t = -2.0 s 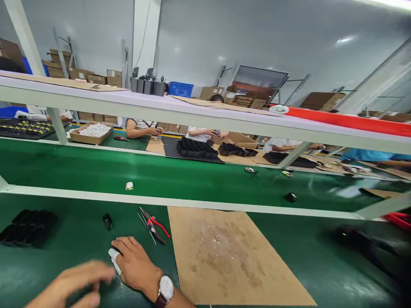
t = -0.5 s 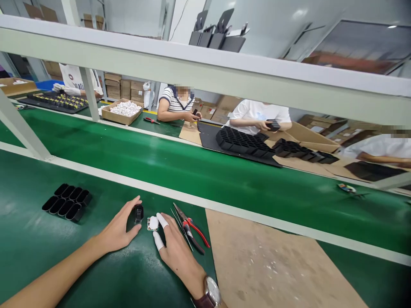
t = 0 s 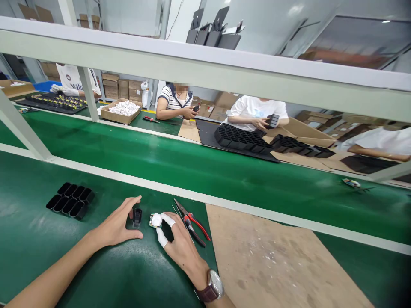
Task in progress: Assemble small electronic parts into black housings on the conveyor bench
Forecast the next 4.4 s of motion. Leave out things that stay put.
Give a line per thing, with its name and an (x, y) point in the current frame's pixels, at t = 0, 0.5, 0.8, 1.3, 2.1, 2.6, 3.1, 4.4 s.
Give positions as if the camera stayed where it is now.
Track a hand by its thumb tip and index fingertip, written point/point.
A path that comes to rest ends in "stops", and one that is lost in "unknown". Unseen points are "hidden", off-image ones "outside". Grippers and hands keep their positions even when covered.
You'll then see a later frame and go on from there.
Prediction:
black plastic housing: (137, 217) (141, 223) (140, 222) (142, 225) (143, 229) (140, 231) (140, 235) (148, 231)
small circuit board with white cap: (155, 221) (146, 228) (145, 226) (150, 226) (152, 229) (139, 232) (138, 242) (153, 229)
metal tweezers: (182, 222) (182, 222) (182, 222) (182, 222) (182, 222) (182, 222) (182, 222) (162, 230)
left hand: (141, 231)/(142, 199) (141, 230)/(148, 212) (140, 229)/(147, 213) (143, 231)/(150, 216) (148, 238)/(153, 222) (141, 240)/(148, 216) (144, 242)/(149, 230) (145, 236)/(146, 214)
right hand: (163, 227)/(159, 215) (161, 236)/(156, 222) (159, 235)/(155, 217) (159, 235)/(155, 214) (153, 240)/(149, 230) (160, 237)/(149, 230) unknown

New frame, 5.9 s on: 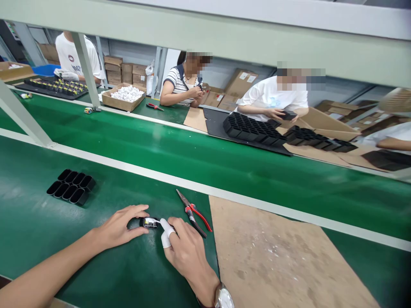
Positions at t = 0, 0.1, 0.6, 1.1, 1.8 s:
metal tweezers: (161, 222) (161, 222) (168, 214) (175, 221) (175, 221)
right hand: (171, 232)/(161, 228) (171, 231)/(162, 228) (175, 223)/(166, 213) (153, 228)/(144, 216) (152, 230)/(147, 217)

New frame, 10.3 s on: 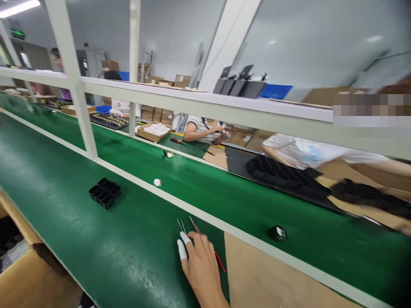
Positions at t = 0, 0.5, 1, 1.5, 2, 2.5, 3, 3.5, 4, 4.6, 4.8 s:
black plastic housing: (109, 202) (110, 195) (144, 213) (146, 218) (142, 212) hidden hidden hidden hidden hidden (145, 212)
small circuit board with white cap: (157, 182) (157, 182) (157, 182) (180, 191) (159, 217) (159, 223) (160, 222) (160, 224) (158, 225) (161, 227) (162, 227)
right hand: (184, 243)/(180, 237) (198, 239)/(194, 240) (192, 235)/(190, 223) (181, 194)/(184, 189) (165, 236)/(162, 217) (163, 239)/(160, 224) (162, 237)/(160, 221) (160, 244)/(161, 222) (161, 238)/(161, 217) (163, 236)/(166, 215) (167, 236)/(167, 217)

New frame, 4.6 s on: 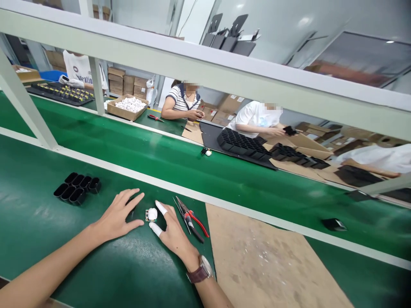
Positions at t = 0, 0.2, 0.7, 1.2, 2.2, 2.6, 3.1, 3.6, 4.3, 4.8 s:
black plastic housing: hidden (132, 205) (141, 211) (145, 217) (144, 220) (144, 219) (143, 217) (149, 218) stops
left hand: (141, 219)/(144, 195) (134, 215)/(136, 188) (137, 218)/(145, 197) (140, 223)/(149, 202) (144, 229)/(151, 204) (143, 229)/(150, 203) (143, 227)/(149, 203) (141, 227)/(147, 225) stops
right hand: (154, 222)/(155, 202) (158, 221)/(156, 204) (165, 227)/(165, 208) (160, 232)/(161, 213) (155, 231)/(155, 211) (158, 232)/(152, 219) (154, 231)/(146, 219) (162, 231)/(152, 231) (157, 229)/(149, 215) (156, 228)/(151, 215)

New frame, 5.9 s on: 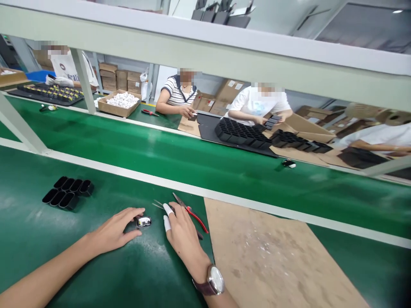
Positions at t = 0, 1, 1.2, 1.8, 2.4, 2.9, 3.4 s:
metal tweezers: (164, 209) (160, 214) (158, 214) (154, 216) (154, 218) (166, 213) (171, 216)
black plastic housing: (143, 222) (137, 213) (137, 213) (138, 214) (140, 216) (141, 220) (141, 221)
small circuit board with white cap: (145, 221) (139, 211) (139, 211) (140, 212) (141, 214) (142, 219) (143, 221)
left hand: (138, 229)/(145, 212) (135, 217)/(142, 205) (135, 217)/(142, 206) (135, 219)/(143, 207) (137, 220)/(145, 208) (135, 222)/(141, 212) (137, 226)/(139, 221)
right hand: (174, 217)/(166, 207) (168, 225)/(162, 216) (163, 216)/(162, 219) (161, 222)/(156, 222) (163, 227)/(157, 230) (173, 219)/(168, 223) (152, 228)/(145, 219)

